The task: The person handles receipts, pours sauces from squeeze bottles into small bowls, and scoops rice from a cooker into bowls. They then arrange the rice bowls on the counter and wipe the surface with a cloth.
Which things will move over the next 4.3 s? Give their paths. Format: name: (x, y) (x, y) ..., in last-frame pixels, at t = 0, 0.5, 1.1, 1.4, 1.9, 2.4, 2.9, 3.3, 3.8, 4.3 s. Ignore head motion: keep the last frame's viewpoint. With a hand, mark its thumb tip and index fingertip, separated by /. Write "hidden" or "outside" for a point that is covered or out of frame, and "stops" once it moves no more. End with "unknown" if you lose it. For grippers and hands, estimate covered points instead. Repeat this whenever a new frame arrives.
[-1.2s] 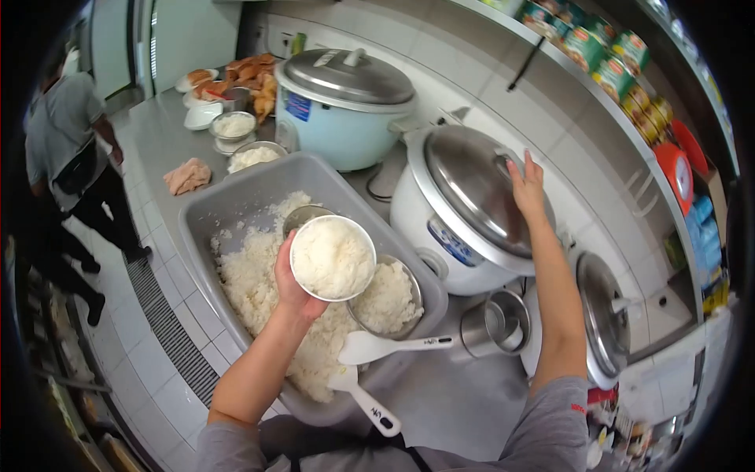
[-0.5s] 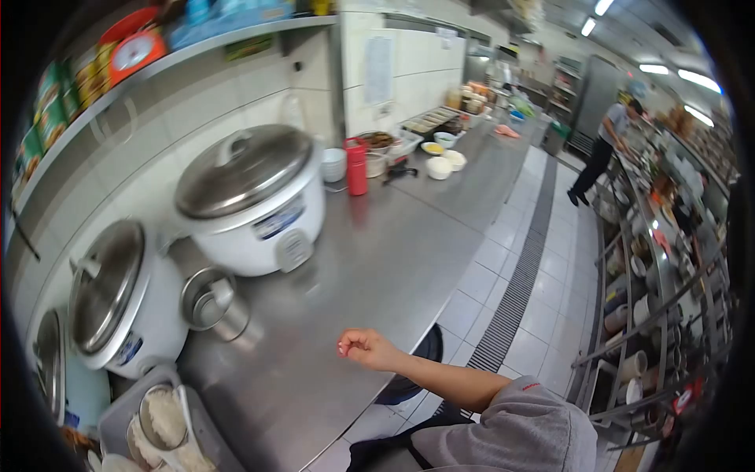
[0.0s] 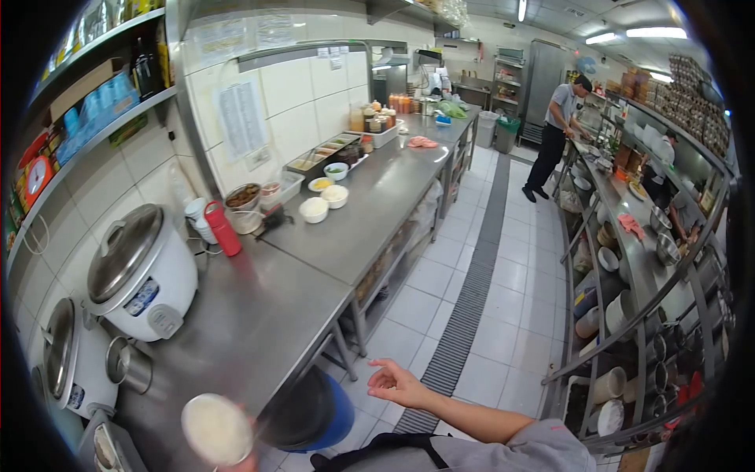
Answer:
white bowl of rice: (217, 430) (411, 309) (402, 217) (394, 176) (386, 161) stops
white bowl of rice: (335, 196) (335, 196) (335, 196) (335, 196) (334, 195) (359, 179) (359, 183) (365, 180) (375, 165) (375, 165)
pink wiping cloth: (422, 143) (422, 143) (422, 143) (422, 143) (417, 142) (407, 160) (366, 167) (418, 171) (468, 156) (435, 147)
left hand: (198, 429)/(210, 400) (390, 273)/(411, 267) (374, 207)/(368, 209) (353, 208)/(338, 211) (344, 206)/(330, 207) (367, 186)/(348, 187) (376, 178)/(355, 176) (383, 170)/(365, 168) (386, 161)/(373, 158) (339, 207)/(321, 218)
right hand: (367, 394)/(368, 371) (416, 303)/(433, 260) (399, 192)/(414, 177) (397, 161)/(405, 143) (417, 133)/(417, 135) (406, 158)/(401, 154) (366, 170)/(362, 169) (414, 160)/(411, 162) (460, 145)/(462, 149) (425, 135)/(427, 138)

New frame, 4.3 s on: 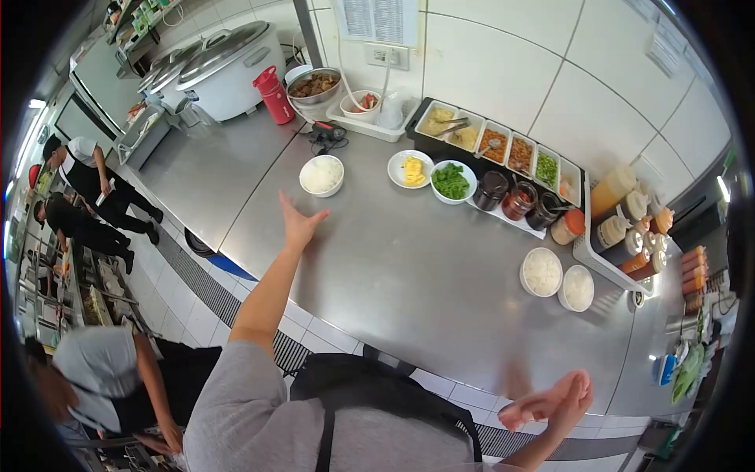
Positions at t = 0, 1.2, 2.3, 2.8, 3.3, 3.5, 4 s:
white bowl of rice: (322, 176) (517, 335) (546, 280) stops
pink wiping cloth: (537, 404) (535, 393) (576, 440) (589, 459) (608, 407) (594, 386) (604, 371)
left hand: (329, 212)/(283, 192) (506, 364)/(525, 304) (584, 444)/(580, 449) (609, 447)/(600, 462) (605, 422)/(617, 407) (588, 398)/(605, 387) (603, 384)/(610, 383)
right hand: (574, 376)/(567, 379) (530, 397)/(536, 398) (559, 455)/(569, 455) outside (559, 465)/(565, 466) outside (563, 469)/(570, 465)

